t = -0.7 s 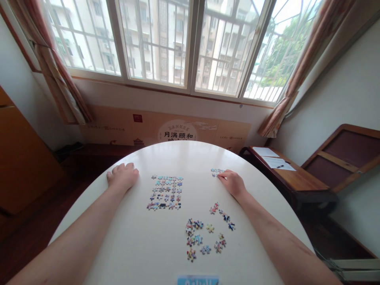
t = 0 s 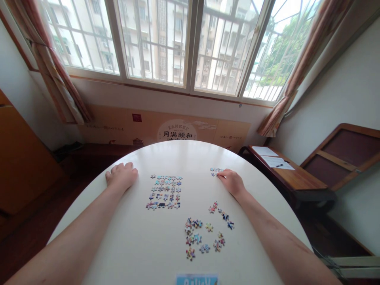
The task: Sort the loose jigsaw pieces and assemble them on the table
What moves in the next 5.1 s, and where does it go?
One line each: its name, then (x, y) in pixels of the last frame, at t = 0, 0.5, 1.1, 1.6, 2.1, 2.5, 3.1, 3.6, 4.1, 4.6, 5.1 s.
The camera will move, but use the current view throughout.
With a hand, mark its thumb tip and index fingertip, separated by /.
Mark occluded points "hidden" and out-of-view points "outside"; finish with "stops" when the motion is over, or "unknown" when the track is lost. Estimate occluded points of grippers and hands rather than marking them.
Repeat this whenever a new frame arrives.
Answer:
pink and orange jigsaw piece: (215, 205) (215, 205) (218, 198) (225, 180) (223, 177) (221, 176) stops
pink jigsaw piece: (212, 209) (212, 209) (212, 209) (212, 209) (212, 209) (212, 209) (212, 209) (212, 209) (216, 193) (227, 182) (226, 177)
right hand: (220, 175)/(216, 176) (221, 175)/(217, 175) (222, 196)/(220, 198) (227, 179)/(222, 181) (225, 177)/(221, 178) (223, 176)/(219, 177) (223, 176)/(219, 176) (216, 209)/(213, 208) (221, 192)/(217, 195) (230, 183)/(226, 183) (228, 177)/(224, 178)

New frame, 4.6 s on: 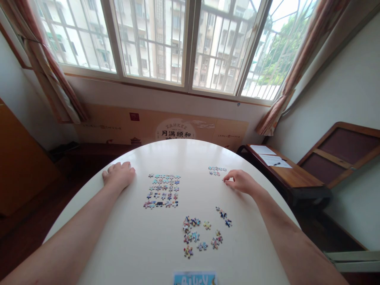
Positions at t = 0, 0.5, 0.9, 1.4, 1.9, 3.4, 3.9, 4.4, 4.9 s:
dark multicoloured jigsaw piece: (218, 209) (218, 209) (218, 209) (218, 209) (218, 209) (227, 174) stops
right hand: (227, 182)/(224, 182) (226, 176)/(222, 176) (225, 175)/(221, 175) (228, 171)/(224, 170) (221, 210)/(223, 208) (229, 175)/(226, 175) (228, 175)/(225, 175) (228, 173)/(226, 173) (224, 211)/(225, 206)

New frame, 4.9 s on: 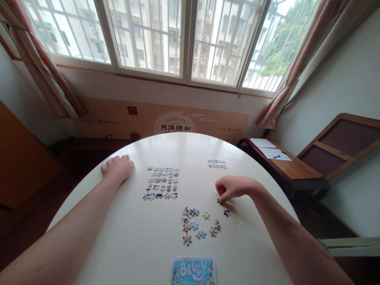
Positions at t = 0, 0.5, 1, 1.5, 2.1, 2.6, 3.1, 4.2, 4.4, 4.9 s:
navy and white jigsaw piece: (219, 201) (213, 177) (212, 172) stops
yellow jigsaw piece: (206, 215) (206, 215) (206, 215) (206, 215) (206, 215) (207, 212) (218, 179) (216, 171) stops
right hand: (222, 202)/(224, 197) (216, 176)/(215, 177) (215, 172)/(211, 173) (214, 171)/(210, 172) (209, 187)/(208, 188) (211, 211)/(207, 212) (223, 179)/(220, 181) (219, 171)/(216, 172) (219, 170)/(217, 170) (219, 173)/(220, 175)

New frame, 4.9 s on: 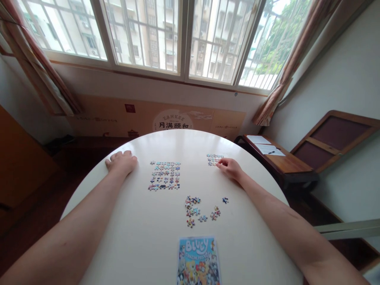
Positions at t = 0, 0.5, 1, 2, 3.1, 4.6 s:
dark blue jigsaw piece: (225, 200) (225, 199) (225, 199) (220, 170) (218, 164) (218, 164)
right hand: (217, 166)/(218, 168) (227, 198)/(228, 192) (230, 200)/(222, 199) (223, 169)/(220, 167) (224, 168)/(218, 165) (221, 217)/(219, 208)

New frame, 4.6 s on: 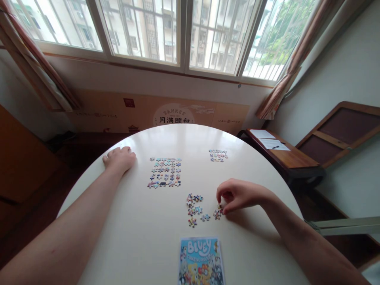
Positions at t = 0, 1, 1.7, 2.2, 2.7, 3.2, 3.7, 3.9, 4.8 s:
pastel multicoloured jigsaw piece: (221, 209) (232, 172) (231, 167) (226, 162) stops
blue patterned jigsaw piece: (199, 198) (199, 198) (199, 198) (199, 198) (199, 198) (199, 198) (199, 198) (199, 199) (232, 170)
right hand: (224, 216)/(222, 206) (236, 172)/(233, 172) (234, 169)/(228, 168) (230, 165)/(226, 160) (227, 167)/(224, 159) (228, 166)/(225, 157) (210, 197)/(200, 193) (204, 202)/(199, 197) (235, 168)/(231, 165)

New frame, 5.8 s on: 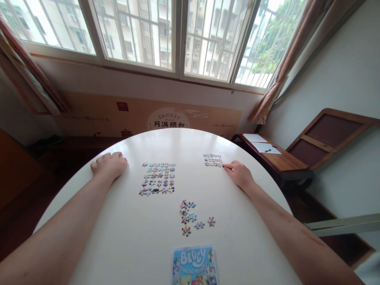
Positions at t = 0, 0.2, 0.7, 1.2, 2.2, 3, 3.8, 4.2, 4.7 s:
light blue jigsaw piece: (192, 205) (192, 205) (192, 205) (203, 189) (208, 171) stops
purple and white jigsaw piece: (184, 203) (184, 203) (184, 203) (184, 203) (184, 203) (184, 203) (184, 204) (187, 202) (210, 189)
right hand: (226, 167)/(223, 166) (226, 167)/(223, 166) (213, 188)/(204, 191) (208, 192)/(205, 195) (211, 172)/(208, 174) (212, 172)/(207, 173) (188, 207)/(181, 206) (190, 204)/(188, 205) (211, 188)/(207, 194)

